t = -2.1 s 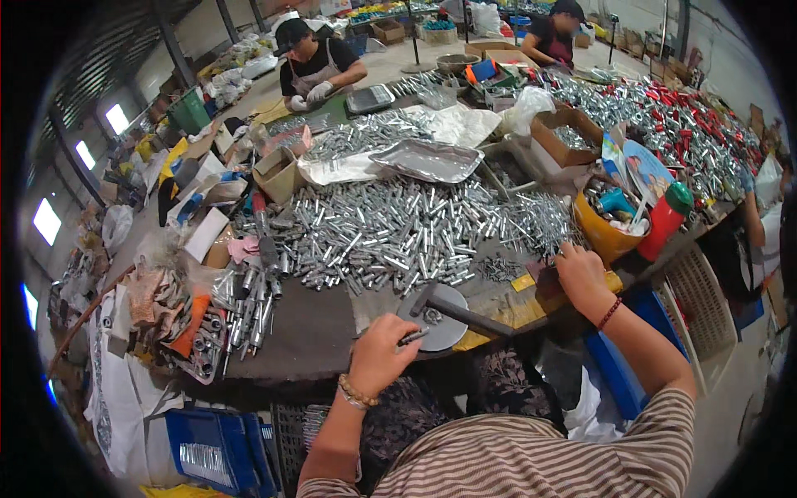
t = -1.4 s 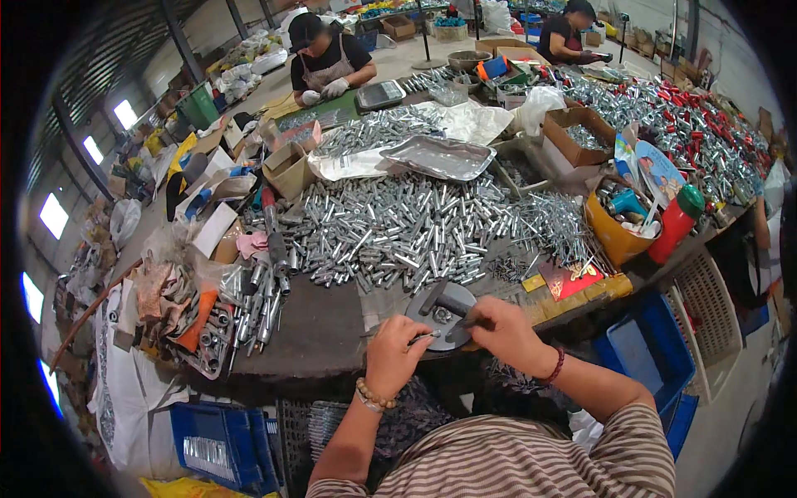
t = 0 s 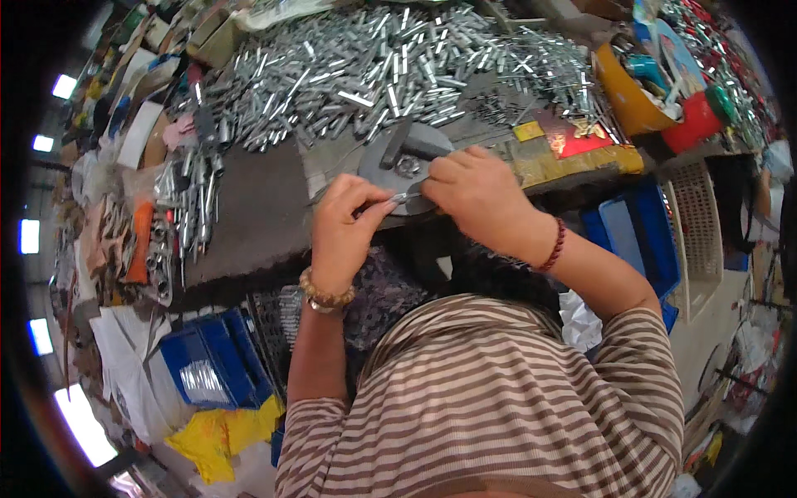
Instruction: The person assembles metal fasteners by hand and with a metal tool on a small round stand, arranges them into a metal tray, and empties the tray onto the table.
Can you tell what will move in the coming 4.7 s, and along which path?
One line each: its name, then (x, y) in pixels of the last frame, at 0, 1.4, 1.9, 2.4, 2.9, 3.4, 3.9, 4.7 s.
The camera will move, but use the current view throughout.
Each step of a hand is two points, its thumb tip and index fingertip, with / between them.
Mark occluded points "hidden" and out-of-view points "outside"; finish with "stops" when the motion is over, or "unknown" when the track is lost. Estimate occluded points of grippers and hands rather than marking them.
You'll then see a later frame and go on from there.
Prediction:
hammer with dark handle: (430, 151) (430, 151) (430, 151) (430, 151) (445, 156) (437, 190) (437, 154) (452, 157)
thin metal rod: (417, 194) (413, 189) (405, 205) (407, 198) (433, 187) (419, 194) (433, 189) (426, 241)
left hand: (389, 207)/(389, 196) (388, 201)/(386, 192) (386, 216)/(386, 209) (386, 205)/(387, 200) (389, 197)/(386, 193) (387, 206)/(386, 197) (390, 206)/(389, 197) (413, 225)/(377, 194)
right hand: (441, 203)/(437, 198) (418, 190)/(422, 177) (413, 212)/(414, 200) (420, 207)/(416, 195) (471, 175)/(459, 150) (479, 210)/(453, 201) (462, 182)/(452, 166) (434, 266)/(432, 252)

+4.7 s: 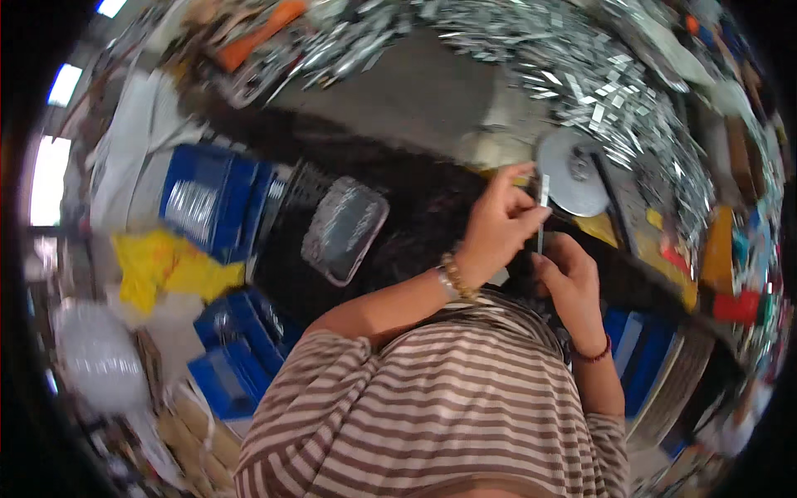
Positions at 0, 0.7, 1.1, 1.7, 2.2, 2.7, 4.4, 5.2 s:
metal tray filled with assembled fasteners: (344, 230) (344, 230) (344, 230) (344, 230) (344, 230) (344, 230) (368, 234) (331, 253)
empty metal tray: (661, 54) (661, 54) (661, 54) (661, 54) (644, 32) outside (260, 253) (260, 253)
silver metal sleeve: (544, 192) (326, 209) hidden hidden hidden hidden hidden hidden
left hand: (543, 214)/(527, 167) (336, 211)/(324, 203) (323, 209)/(317, 208) (309, 205)/(298, 199) (281, 250)/(268, 243) (294, 199)/(303, 192) (315, 260)/(325, 250) (287, 286)/(291, 279)
right hand: (533, 258)/(535, 247) (488, 272)/(488, 248) (480, 268)/(483, 246) (465, 268)/(469, 250) (628, 60)/(635, 51) (601, 51)/(603, 36) (371, 183)/(383, 188) (349, 200)/(349, 201)

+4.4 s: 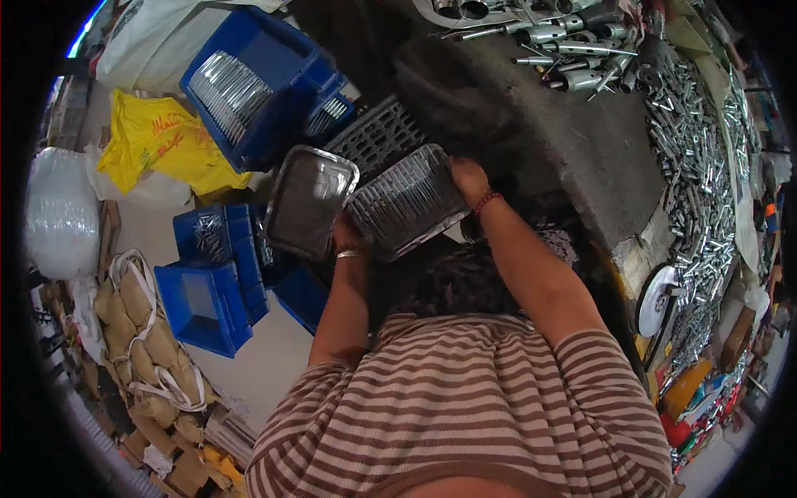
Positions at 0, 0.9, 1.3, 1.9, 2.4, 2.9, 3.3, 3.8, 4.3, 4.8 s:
metal tray filled with assembled fasteners: (406, 202) (374, 220) (396, 237) (655, 201) (719, 151) (706, 113) (706, 113) (712, 124) (733, 131) (733, 131)
left hand: (337, 206)/(351, 198) (309, 239)/(314, 230) (271, 231)/(302, 221) (664, 85)/(665, 103) (729, 71)/(722, 86) (704, 43)/(676, 15) (711, 44)/(693, 34) (725, 73)/(714, 63) outside (286, 231)/(273, 225)
right hand: (441, 157)/(446, 165) (432, 180)/(429, 180) (493, 220)/(488, 213) (714, 251)/(706, 241) (746, 207)/(745, 202) (736, 163)/(735, 162) (732, 163)/(730, 157) (730, 174)/(728, 168) (756, 233)/(750, 218) (581, 326)/(570, 316)

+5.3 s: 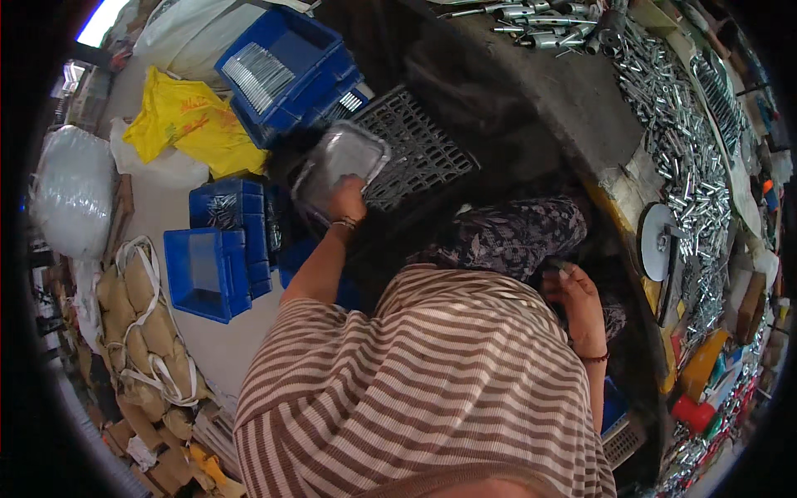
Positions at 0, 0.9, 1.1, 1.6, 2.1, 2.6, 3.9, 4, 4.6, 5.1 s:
empty metal tray: (340, 171) (302, 166) (314, 173) (408, 165) (417, 172) (437, 158) stops
silver metal sleeve: hidden hidden hidden hidden hidden hidden (648, 179) (640, 201) (650, 218) (635, 230)
thin metal rod: hidden hidden hidden hidden hidden hidden (681, 346) (679, 332) (659, 268) (666, 258)
left hand: (357, 200)/(360, 184) (324, 180)/(323, 168) (333, 189)/(333, 178) (412, 197)/(422, 187) (419, 204)/(422, 190) (419, 201)/(422, 189) (646, 181)/(647, 176) (640, 196)/(643, 190) (651, 224)/(654, 214) (631, 234)/(636, 228)
right hand: (563, 273)/(554, 268) (557, 282)/(550, 277) (558, 281)/(552, 278) (561, 281)/(556, 281) (561, 283)/(555, 283) (553, 281)/(547, 276) (680, 353)/(684, 350) (680, 345)/(683, 343) (653, 277)/(666, 271) (663, 266)/(666, 264)

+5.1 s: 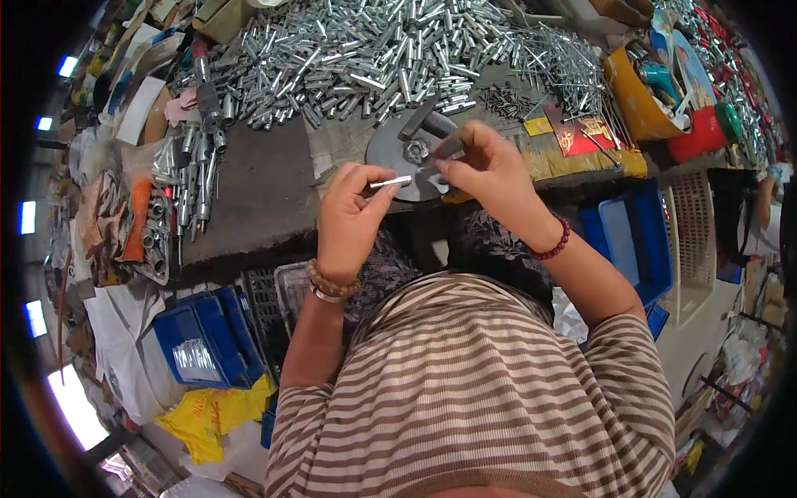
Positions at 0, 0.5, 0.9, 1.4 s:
thin metal rod: (438, 152) (431, 176) (431, 179) (421, 182)
right hand: (444, 164)/(449, 151) (460, 181)/(457, 171) (457, 181)/(456, 177) (447, 178)/(447, 174)

